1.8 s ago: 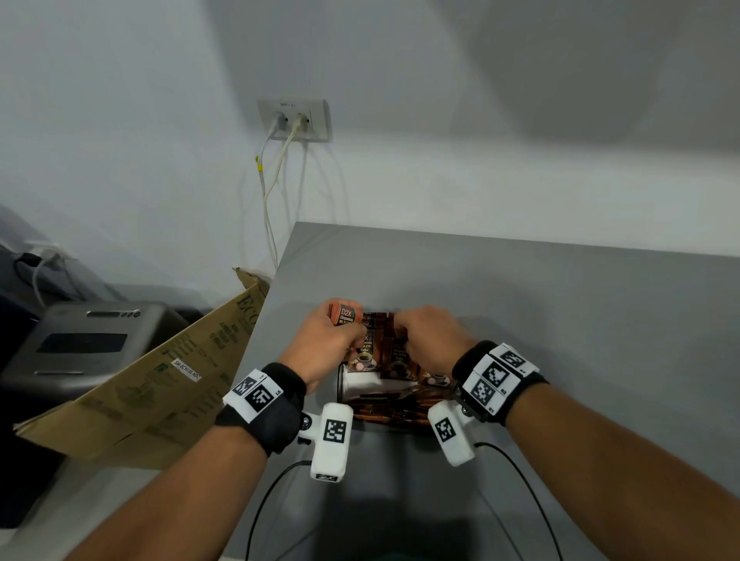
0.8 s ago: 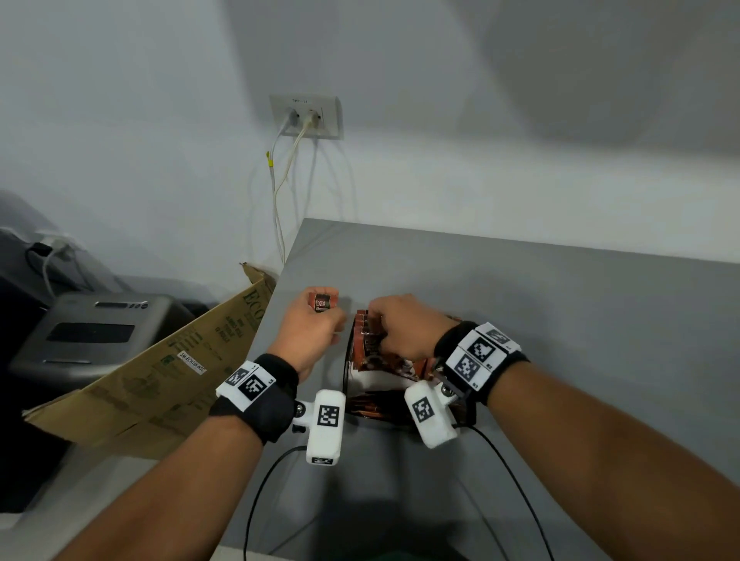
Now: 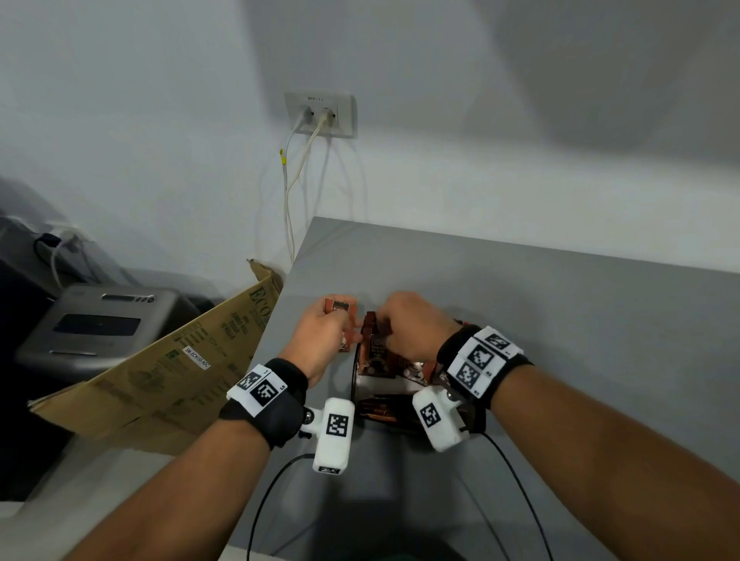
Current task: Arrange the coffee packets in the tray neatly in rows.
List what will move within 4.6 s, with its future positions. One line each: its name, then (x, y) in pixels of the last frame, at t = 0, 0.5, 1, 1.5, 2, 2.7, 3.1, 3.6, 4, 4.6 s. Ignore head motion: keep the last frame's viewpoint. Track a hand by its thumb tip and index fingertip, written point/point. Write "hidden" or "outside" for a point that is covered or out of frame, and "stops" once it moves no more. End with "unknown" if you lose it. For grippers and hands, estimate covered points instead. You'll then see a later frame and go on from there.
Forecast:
bunch of orange-brown coffee packets: hidden hidden hidden hidden hidden hidden hidden (420, 400) (419, 389) (416, 381)
orange-brown coffee packet: hidden (391, 326) (372, 345) (372, 347) (372, 347) hidden hidden hidden hidden hidden
left hand: (346, 325)/(359, 314) (379, 321)/(369, 301) (353, 321)/(353, 304) (355, 324)/(358, 308) (348, 329)/(366, 320) (350, 325)/(353, 316) (352, 335)/(356, 328) (404, 404)/(412, 376) (399, 386)/(408, 376) (395, 379)/(403, 366)
right hand: (392, 335)/(387, 338) (416, 313)/(402, 315) (396, 336)/(388, 345) (397, 335)/(395, 340) (395, 336)/(387, 340) (396, 346)/(389, 352) (395, 345)/(377, 342) (444, 399)/(428, 380) (439, 388)/(425, 383) (442, 379)/(428, 385)

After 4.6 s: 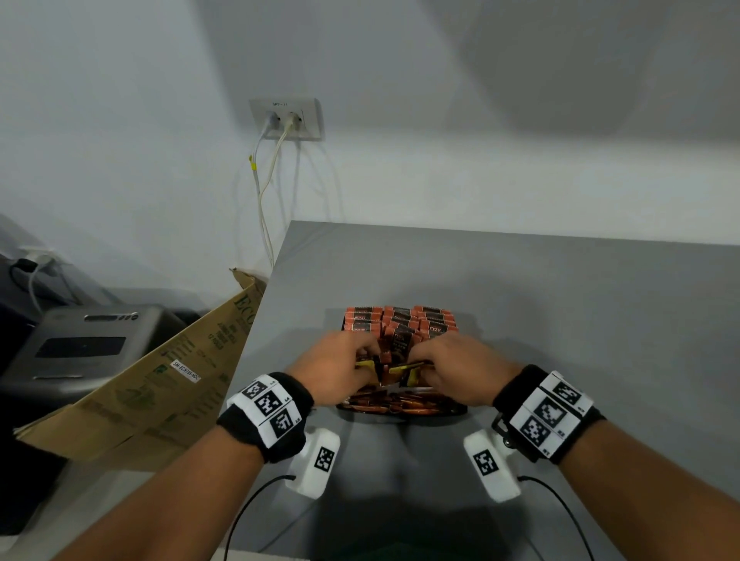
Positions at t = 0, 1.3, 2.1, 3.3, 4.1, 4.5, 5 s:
bunch of orange-brown coffee packets: (397, 370) (396, 332) (399, 307) (393, 299) (406, 289) (396, 295) (404, 299)
left hand: (376, 370)/(383, 357) (411, 322)/(422, 301) (399, 281)/(402, 279) (394, 306)/(389, 273) (387, 300)/(391, 272) (392, 291)/(392, 289) (385, 308)/(386, 271)
right hand: (422, 366)/(409, 373) (397, 372)/(395, 304) (418, 289)/(419, 283) (417, 306)/(419, 297) (441, 283)/(435, 261) (414, 296)/(407, 286) (431, 300)/(414, 279)

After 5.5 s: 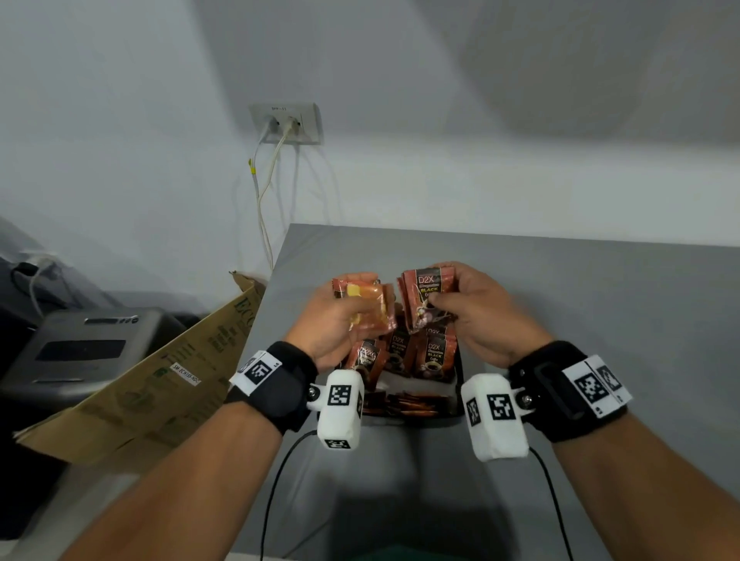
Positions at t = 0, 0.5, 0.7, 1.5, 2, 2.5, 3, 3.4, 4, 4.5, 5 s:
bunch of orange-brown coffee packets: (395, 301) (406, 285) (388, 306) (399, 323) (405, 303) (433, 302) (414, 322) (388, 321) (382, 311) (349, 309) (357, 319)
left hand: (374, 306)/(379, 281) (380, 277)/(373, 278) (397, 283)/(389, 278) (387, 326)/(393, 302) (396, 316)/(393, 298) (377, 320)/(377, 311) (393, 326)/(392, 302) (395, 313)/(413, 297) (402, 322)/(399, 284) (371, 312)/(364, 289) (369, 339)/(372, 306)
right hand: (430, 301)/(418, 284) (433, 283)/(423, 279) (412, 314)/(398, 304) (417, 320)/(404, 309) (424, 310)/(418, 293) (456, 297)/(443, 282) (421, 320)/(404, 304) (393, 322)/(406, 271) (385, 318)/(387, 264) (443, 334)/(433, 333) (443, 346)/(430, 340)

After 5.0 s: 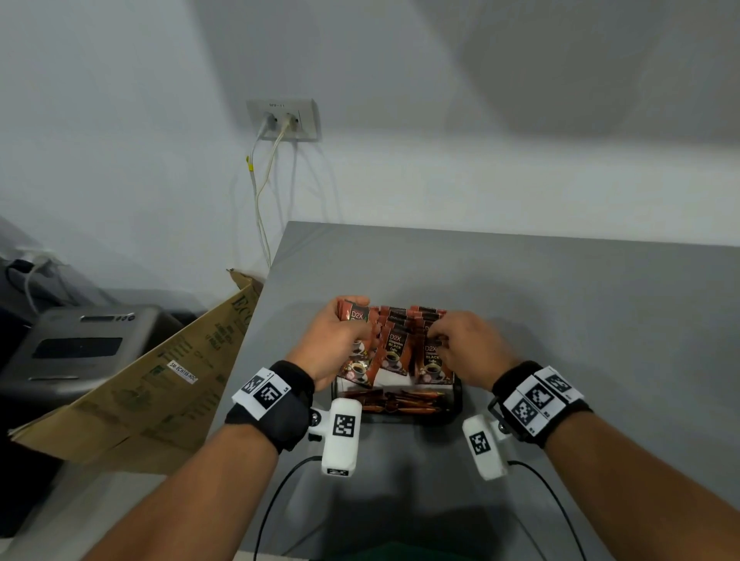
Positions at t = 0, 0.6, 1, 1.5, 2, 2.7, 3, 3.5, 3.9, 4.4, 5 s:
bunch of orange-brown coffee packets: (355, 317) (342, 307) (339, 318) (342, 322) (362, 330) (368, 340) (362, 335) (368, 301) (358, 321) (372, 336) (337, 306)
orange-brown coffee packet: hidden (404, 339) (397, 354) (392, 354) (395, 358) (395, 358) (395, 358) (395, 358) (395, 358) (395, 358) hidden
orange-brown coffee packet: hidden hidden hidden hidden hidden hidden hidden (400, 312) (428, 360) (431, 364) (428, 373)
left hand: (366, 336)/(370, 304) (361, 316)/(357, 297) (360, 331)/(356, 324) (359, 335)/(358, 322) (370, 349)/(380, 322) (372, 354)/(386, 346) (367, 347)/(377, 335) (398, 319)/(385, 298) (366, 337)/(371, 328) (380, 345)/(388, 347) (354, 320)/(355, 307)
right hand: (441, 343)/(427, 338) (414, 324)/(406, 320) (410, 338)/(396, 337) (409, 338)/(395, 340) (428, 356)/(420, 360) (435, 371)/(425, 381) (443, 369)/(436, 381) (417, 310)/(413, 304) (442, 356)/(432, 356) (442, 363)/(441, 349) (409, 340)/(401, 337)

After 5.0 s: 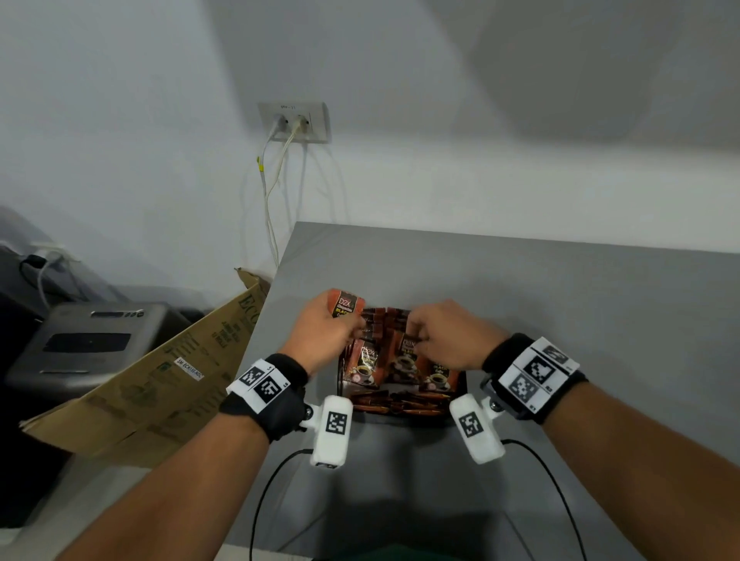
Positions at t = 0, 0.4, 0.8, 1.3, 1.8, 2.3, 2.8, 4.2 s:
bunch of orange-brown coffee packets: (345, 307) (351, 317) (357, 321) (364, 349) (352, 368) (361, 366) hidden hidden
bunch of orange-brown coffee packets: hidden hidden hidden (382, 402) (382, 402) (382, 402) (382, 402) (415, 378)
left hand: (361, 320)/(362, 308) (364, 329)/(363, 322) (362, 324)/(364, 320) (340, 331)/(342, 316) (334, 348)/(342, 338) (346, 357)/(353, 346) (378, 395)/(388, 372) (387, 405)/(387, 375)
right hand: (416, 342)/(408, 338) (413, 352)/(407, 354) (403, 345)/(399, 335) (383, 330)/(377, 331) (377, 350)/(365, 351) (398, 349)/(390, 348) (414, 397)/(410, 383) (426, 375)/(422, 371)

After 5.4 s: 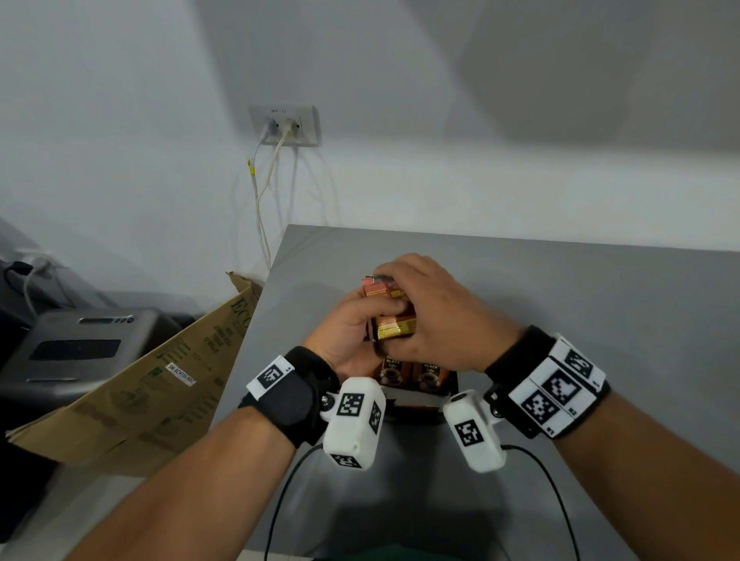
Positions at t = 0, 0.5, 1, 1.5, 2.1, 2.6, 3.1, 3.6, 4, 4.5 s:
bunch of orange-brown coffee packets: (387, 309) (386, 297) (366, 297) (388, 291) (391, 291) (395, 294) (390, 288) (398, 286) (395, 294) (396, 298)
left hand: (404, 306)/(415, 288) (396, 299)/(400, 262) (378, 305)/(386, 283) (393, 304)/(388, 284) (402, 310)/(390, 283) (401, 319)/(403, 292) (374, 292)/(360, 258) (376, 300)/(379, 276) (391, 307)/(388, 290) (373, 299)/(389, 278)
right hand: (384, 348)/(373, 274) (396, 291)/(408, 249) (416, 278)/(415, 284) (412, 292)/(407, 264) (410, 283)/(401, 280) (403, 293)/(392, 287) (419, 287)/(410, 283) (425, 277)/(416, 265) (405, 296)/(396, 285) (419, 294)/(406, 284)

